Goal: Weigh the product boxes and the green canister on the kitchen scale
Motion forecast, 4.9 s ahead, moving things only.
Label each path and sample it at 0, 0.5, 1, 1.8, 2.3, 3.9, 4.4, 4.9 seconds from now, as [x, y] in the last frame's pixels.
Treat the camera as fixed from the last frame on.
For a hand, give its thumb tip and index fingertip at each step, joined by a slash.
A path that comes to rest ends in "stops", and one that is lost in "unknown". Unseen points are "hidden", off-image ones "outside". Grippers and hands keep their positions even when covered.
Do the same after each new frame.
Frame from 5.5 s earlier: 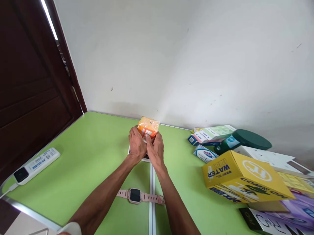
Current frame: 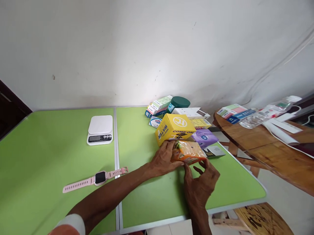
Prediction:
orange product box: [189, 152] [180, 152] stops
yellow COME ON box: [175, 129] [177, 129] [156, 122] [96, 110] stops
left hand: [186, 165]/[179, 141] [177, 143]/[166, 117] [154, 135]/[146, 109] [96, 118]/[95, 101] [79, 119]/[87, 118] unknown
right hand: [184, 162]/[204, 156] [184, 127]/[191, 120] unknown

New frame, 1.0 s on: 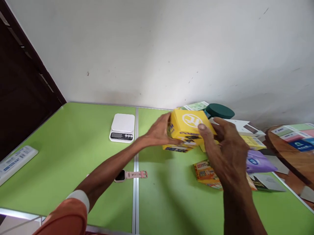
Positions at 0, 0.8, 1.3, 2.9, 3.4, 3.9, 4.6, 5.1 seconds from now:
yellow COME ON box: [189, 130] [122, 108] [123, 109] [123, 109] [123, 109] [122, 108] [94, 100] [88, 99]
left hand: [184, 144]/[177, 114] [121, 115]/[122, 98] [104, 114]/[110, 113] unknown

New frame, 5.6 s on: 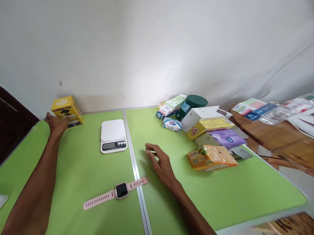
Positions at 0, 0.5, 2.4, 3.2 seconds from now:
orange product box: [212, 158] [211, 157] [112, 124] [112, 124]
left hand: [74, 113]/[54, 107] [212, 176]/[194, 136] [100, 126]/[97, 119] [92, 126]/[99, 124]
right hand: [147, 150]/[143, 147] [246, 173]/[233, 163] [130, 128]/[127, 125] [127, 131]/[123, 128]

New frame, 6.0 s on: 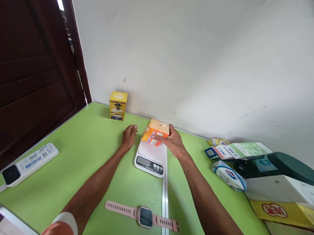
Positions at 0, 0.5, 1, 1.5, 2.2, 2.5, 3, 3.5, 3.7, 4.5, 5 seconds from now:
orange product box: [156, 133] [134, 114] [133, 112] stops
long black and white RiO box: outside outside outside outside outside outside outside [163, 145] [155, 142] stops
left hand: [136, 125]/[138, 129] [125, 120]/[124, 120] [126, 120]/[126, 119] [124, 120]/[124, 120] outside/[252, 221] outside/[261, 221] [215, 226]/[223, 217] [148, 145]/[152, 133] [141, 142]/[144, 131] [132, 129]/[133, 131] [133, 130]/[134, 131]
right hand: [152, 136]/[159, 128] [130, 116]/[139, 112] [129, 115]/[139, 108] [175, 189]/[175, 179] unknown

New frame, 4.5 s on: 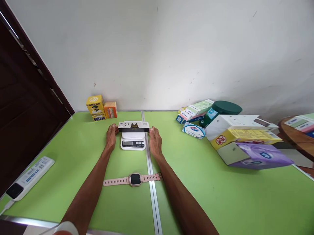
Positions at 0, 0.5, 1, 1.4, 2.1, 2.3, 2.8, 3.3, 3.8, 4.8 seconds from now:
long black and white RiO box: [133, 127] [133, 127] [133, 127] [135, 127] [110, 119] [100, 123] [99, 123] stops
white and blue soap box: [194, 131] [194, 131] [194, 131] [194, 131] [194, 131] [194, 131] [194, 131] [194, 131] [189, 127] [130, 129]
left hand: [113, 123]/[116, 125] [114, 124]/[117, 125] [117, 125]/[116, 123] [131, 130]/[123, 118] [107, 125]/[107, 119] [99, 127]/[99, 122] [97, 127]/[99, 121] [132, 126]/[127, 119] [163, 152]/[164, 141] [126, 135]/[127, 125]

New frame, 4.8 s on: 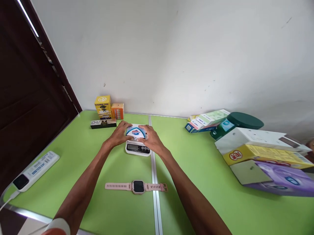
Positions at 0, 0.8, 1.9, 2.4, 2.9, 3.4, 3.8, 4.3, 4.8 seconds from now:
white and blue soap box: [136, 133] [138, 134] [138, 134] [138, 134] [139, 135] [139, 135] [124, 103] [121, 102] [124, 102]
right hand: [138, 139]/[137, 128] [152, 133]/[152, 128] [156, 134]/[151, 131] unknown

